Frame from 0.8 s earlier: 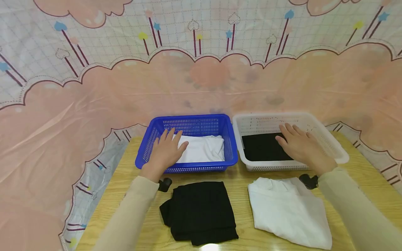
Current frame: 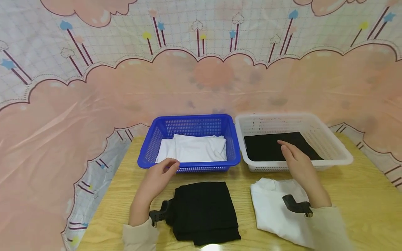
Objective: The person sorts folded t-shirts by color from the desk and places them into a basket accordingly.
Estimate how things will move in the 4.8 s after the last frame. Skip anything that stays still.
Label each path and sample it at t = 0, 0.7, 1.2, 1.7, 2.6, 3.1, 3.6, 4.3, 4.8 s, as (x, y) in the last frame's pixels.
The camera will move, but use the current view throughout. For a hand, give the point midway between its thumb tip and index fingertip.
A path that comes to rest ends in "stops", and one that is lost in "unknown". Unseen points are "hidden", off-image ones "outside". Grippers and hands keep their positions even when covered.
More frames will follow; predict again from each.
folded black t-shirt: (204, 212) (204, 212) (204, 212) (206, 212) (204, 203) (204, 201) (204, 200) (207, 202) (207, 202)
left hand: (176, 164) (170, 177) (174, 184) (182, 185) (182, 182) (176, 190) (183, 183) (188, 184) (189, 180)
right hand: (276, 144) (261, 153) (236, 174) (224, 187) (216, 186) (217, 185) (209, 185) (212, 196) (214, 195)

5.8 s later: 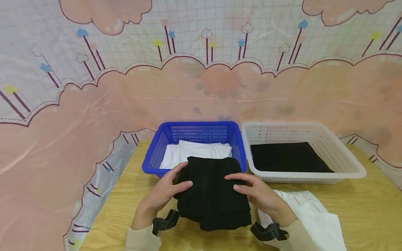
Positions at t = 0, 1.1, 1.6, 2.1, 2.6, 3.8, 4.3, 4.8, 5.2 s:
folded black t-shirt: (212, 192) (223, 159) (224, 147) (235, 147) (256, 150) (264, 149) (272, 150) stops
left hand: (186, 171) (196, 141) (190, 136) (203, 140) (223, 142) (235, 146) (257, 159) (269, 168) (268, 161)
right hand: (227, 183) (243, 149) (247, 141) (257, 140) (272, 143) (280, 149) (287, 148) (284, 148) (289, 147)

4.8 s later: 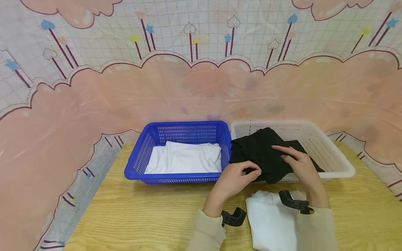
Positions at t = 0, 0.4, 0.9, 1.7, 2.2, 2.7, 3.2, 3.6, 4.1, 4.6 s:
folded black t-shirt: (261, 154) (263, 151) (265, 151) (272, 147) (273, 149) (273, 150) (273, 152) (272, 154) (271, 156) (270, 157)
left hand: (257, 172) (256, 164) (253, 162) (260, 152) (260, 156) (258, 159) (257, 164) (257, 165) (256, 162) (263, 163)
right hand: (273, 150) (278, 149) (284, 150) (289, 147) (287, 150) (286, 152) (287, 153) (284, 151) (284, 149) (284, 147)

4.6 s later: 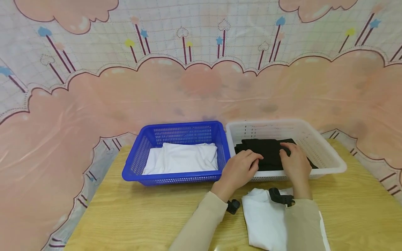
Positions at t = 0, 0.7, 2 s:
left hand: (256, 161) (236, 176) (229, 200)
right hand: (277, 145) (276, 159) (308, 208)

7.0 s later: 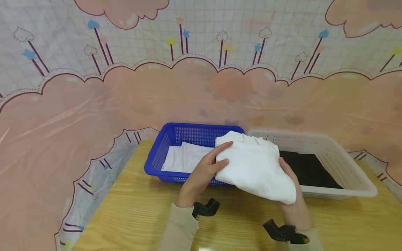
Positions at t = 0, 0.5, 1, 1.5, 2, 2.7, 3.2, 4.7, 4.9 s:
folded white t-shirt: hidden (245, 158) (232, 151) (221, 148) (212, 146) (207, 149) (206, 150) (206, 154) (206, 155)

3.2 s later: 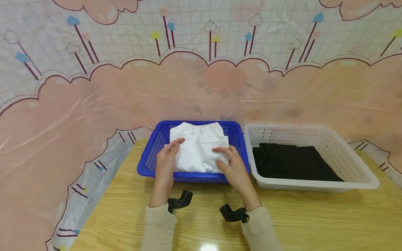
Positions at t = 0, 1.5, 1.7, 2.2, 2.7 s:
folded white t-shirt: (199, 148) (199, 152) (199, 153) (198, 155) (199, 157)
left hand: (177, 141) (183, 146) (184, 147) (183, 147) (185, 150)
right hand: (210, 155) (209, 157) (208, 158) (205, 162) (205, 162)

